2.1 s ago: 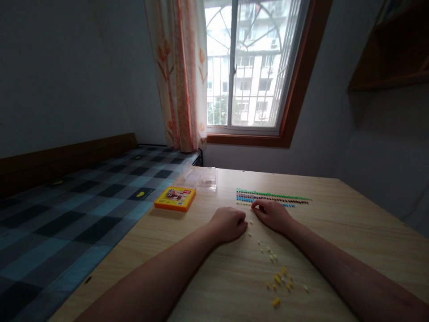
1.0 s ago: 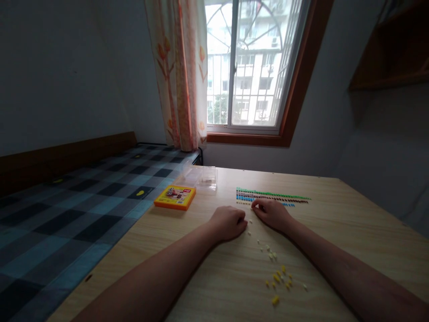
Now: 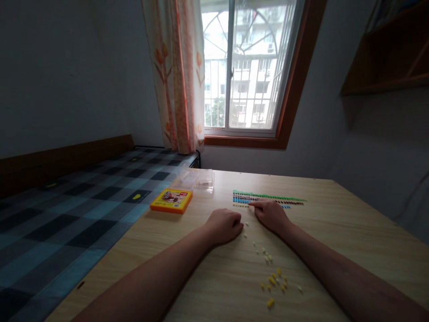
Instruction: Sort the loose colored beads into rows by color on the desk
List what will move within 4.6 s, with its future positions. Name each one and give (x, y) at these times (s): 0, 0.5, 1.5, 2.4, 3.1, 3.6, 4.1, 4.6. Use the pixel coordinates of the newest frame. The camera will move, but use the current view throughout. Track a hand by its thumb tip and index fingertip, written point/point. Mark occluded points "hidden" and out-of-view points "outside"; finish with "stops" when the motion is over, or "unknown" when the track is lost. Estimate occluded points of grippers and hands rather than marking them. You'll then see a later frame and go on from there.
small pale yellow bead: (247, 224) (247, 222) (249, 216) (252, 206) stops
left hand: (241, 225)/(235, 228) (241, 225)/(234, 228) (241, 225)/(234, 228) (240, 225)/(233, 227) (240, 225)/(233, 228) (245, 233)/(234, 230) stops
right hand: (256, 208)/(248, 205) (250, 217)/(248, 217) (251, 218)/(249, 220) (253, 205)/(250, 205) (249, 211)/(249, 212) (264, 240)/(266, 233) (271, 256)/(268, 239) (272, 259)/(269, 240)

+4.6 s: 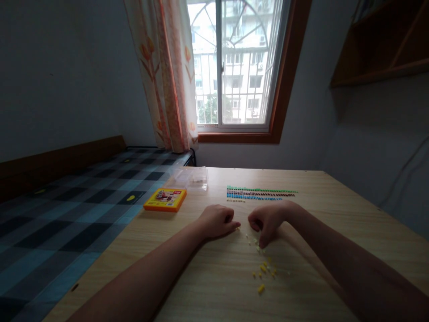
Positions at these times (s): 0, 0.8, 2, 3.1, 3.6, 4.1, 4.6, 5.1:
right hand: (264, 250)/(261, 232) (268, 255)/(261, 233) (253, 232)/(256, 230) (246, 223)/(257, 226) stops

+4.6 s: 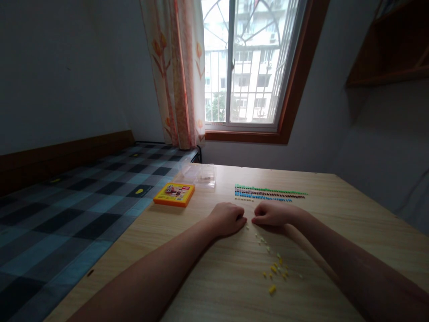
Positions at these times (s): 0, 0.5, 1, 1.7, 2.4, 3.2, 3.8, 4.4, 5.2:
small cream bead: hidden hidden hidden hidden hidden hidden hidden (261, 235) (263, 206)
right hand: (254, 221)/(266, 224) (253, 220)/(265, 225) (251, 219)/(264, 224) (251, 217)/(264, 224) (253, 219)/(263, 222) (248, 223)/(262, 225) (259, 224)/(269, 225) (263, 237)/(269, 229) (266, 208)/(263, 208)

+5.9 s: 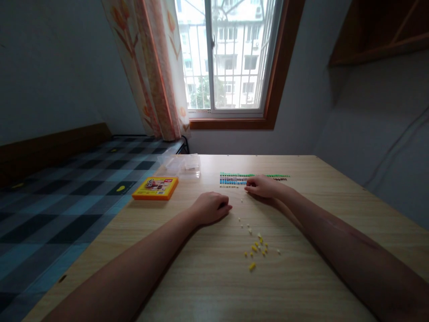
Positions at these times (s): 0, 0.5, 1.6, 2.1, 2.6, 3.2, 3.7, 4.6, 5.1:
left hand: (230, 208)/(223, 210) (243, 230)/(243, 227) (239, 223)/(242, 224) (228, 206)/(229, 207) stops
right hand: (246, 189)/(249, 191) (258, 214)/(263, 210) (260, 237)/(264, 223) (257, 221)/(260, 215) (257, 206)/(254, 203) (258, 205)/(251, 203) (259, 202)/(256, 205) (255, 205)/(253, 203) (251, 200)/(248, 201)

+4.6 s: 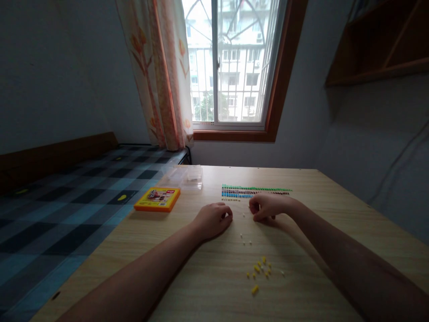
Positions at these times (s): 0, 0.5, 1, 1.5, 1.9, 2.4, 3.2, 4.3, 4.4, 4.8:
small cream bead: (249, 207) (249, 208) (244, 202) stops
right hand: (258, 220)/(256, 217) (254, 214)/(250, 215) (246, 202)/(244, 201) (249, 201)/(243, 204) (250, 200)/(242, 200) (249, 200)/(242, 202) (252, 200)/(243, 200) (250, 200)/(247, 203) stops

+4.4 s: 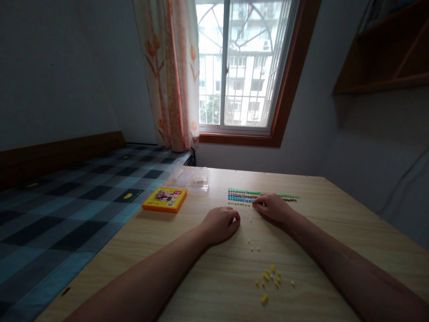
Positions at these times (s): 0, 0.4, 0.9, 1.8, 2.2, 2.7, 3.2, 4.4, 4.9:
small cream bead: hidden hidden hidden (237, 224) (240, 220) (258, 209) (257, 210) (253, 208) (252, 207)
left hand: (237, 223)/(239, 224) (237, 223)/(239, 224) (237, 223)/(239, 224) (230, 212)/(232, 210) (230, 212)/(233, 210) (230, 213)/(233, 212) (232, 215)/(234, 215) (234, 219)/(235, 220) (234, 219)/(236, 220)
right hand: (256, 205)/(252, 207) (255, 206)/(251, 208) (256, 204)/(251, 205) (244, 224)/(236, 227) (244, 220)/(240, 223) (261, 211)/(258, 213) (262, 211)/(257, 213) (258, 211)/(254, 211) (257, 210)/(253, 210)

